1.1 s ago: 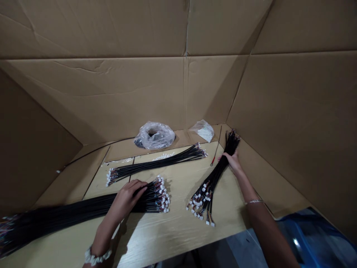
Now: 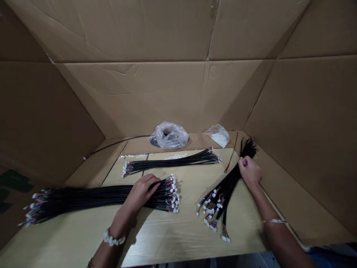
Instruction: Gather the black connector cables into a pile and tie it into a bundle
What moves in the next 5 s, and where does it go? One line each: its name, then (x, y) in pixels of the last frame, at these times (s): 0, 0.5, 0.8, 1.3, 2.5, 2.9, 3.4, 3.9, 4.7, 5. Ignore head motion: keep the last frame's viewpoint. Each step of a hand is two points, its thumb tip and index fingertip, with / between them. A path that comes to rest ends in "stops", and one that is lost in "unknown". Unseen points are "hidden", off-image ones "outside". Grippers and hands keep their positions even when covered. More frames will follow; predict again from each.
right hand: (241, 160)/(243, 166) (237, 163)/(243, 169) (235, 160)/(239, 169) (234, 162)/(238, 170) stops

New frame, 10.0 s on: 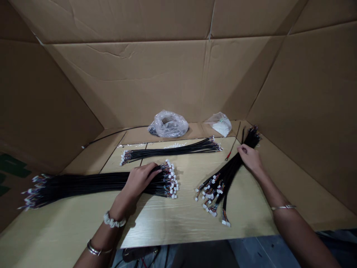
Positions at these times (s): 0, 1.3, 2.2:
left hand: (161, 170)/(158, 171) (155, 166)/(154, 175) (134, 171)/(127, 176)
right hand: (239, 148)/(238, 153) (151, 173)/(157, 165) (157, 162)/(163, 166)

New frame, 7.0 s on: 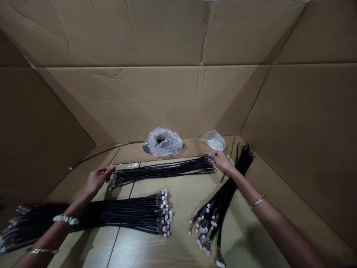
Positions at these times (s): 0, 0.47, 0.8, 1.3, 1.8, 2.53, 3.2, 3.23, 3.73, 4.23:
left hand: (118, 166)/(114, 174) (116, 167)/(110, 177) (114, 168)/(109, 175) (112, 168)/(110, 173) (112, 171)/(110, 175) (106, 171)/(105, 173) (120, 169)/(116, 175) (119, 169)/(116, 174) (120, 172)/(118, 176) (137, 181)/(142, 173)
right hand: (208, 154)/(209, 157) (208, 152)/(209, 157) (207, 152)/(209, 157) (210, 155)/(211, 159) (209, 157)/(210, 161) (211, 155)/(210, 160) (206, 157)/(206, 158) (206, 157)/(206, 157) (194, 178)/(187, 162) (193, 171)/(189, 168)

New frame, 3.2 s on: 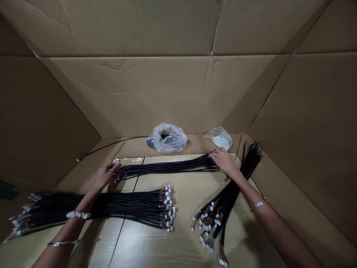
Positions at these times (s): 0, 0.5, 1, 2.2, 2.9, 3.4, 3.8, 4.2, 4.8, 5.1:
thin bundle of black connector cables: (167, 167) (167, 167) (168, 168) (128, 156) (138, 148) (140, 152) stops
left hand: (124, 163)/(121, 168) (125, 166)/(123, 169) (141, 176)/(146, 168) (90, 158)/(95, 156) (113, 156)/(111, 152) (111, 158)/(113, 153) (97, 160)/(104, 152) (94, 159)/(100, 150) (119, 195)/(122, 180) (134, 206)/(137, 185)
right hand: (211, 154)/(211, 154) (198, 175)/(191, 159) (198, 168)/(193, 165) (170, 159)/(166, 156) (170, 150)/(168, 146) (170, 152)/(169, 145) (170, 151)/(169, 145) (171, 152)/(170, 144) (225, 158)/(221, 159) (235, 171)/(230, 171)

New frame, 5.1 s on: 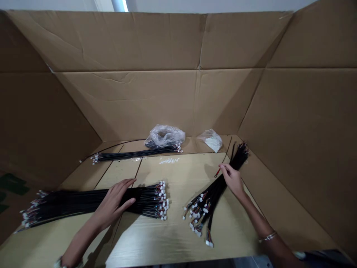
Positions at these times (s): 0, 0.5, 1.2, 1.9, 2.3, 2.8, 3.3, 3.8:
thick bundle of black connector cables: (98, 201) (98, 201) (104, 199) (106, 198) (106, 196) (112, 192) (112, 191) (106, 193)
right hand: (221, 166)/(218, 167) (225, 171)/(221, 170) (179, 179)/(176, 174) (134, 203)/(132, 195) (135, 199)/(135, 193) (141, 193)/(137, 188) (146, 187)/(142, 184) (150, 184)/(146, 179)

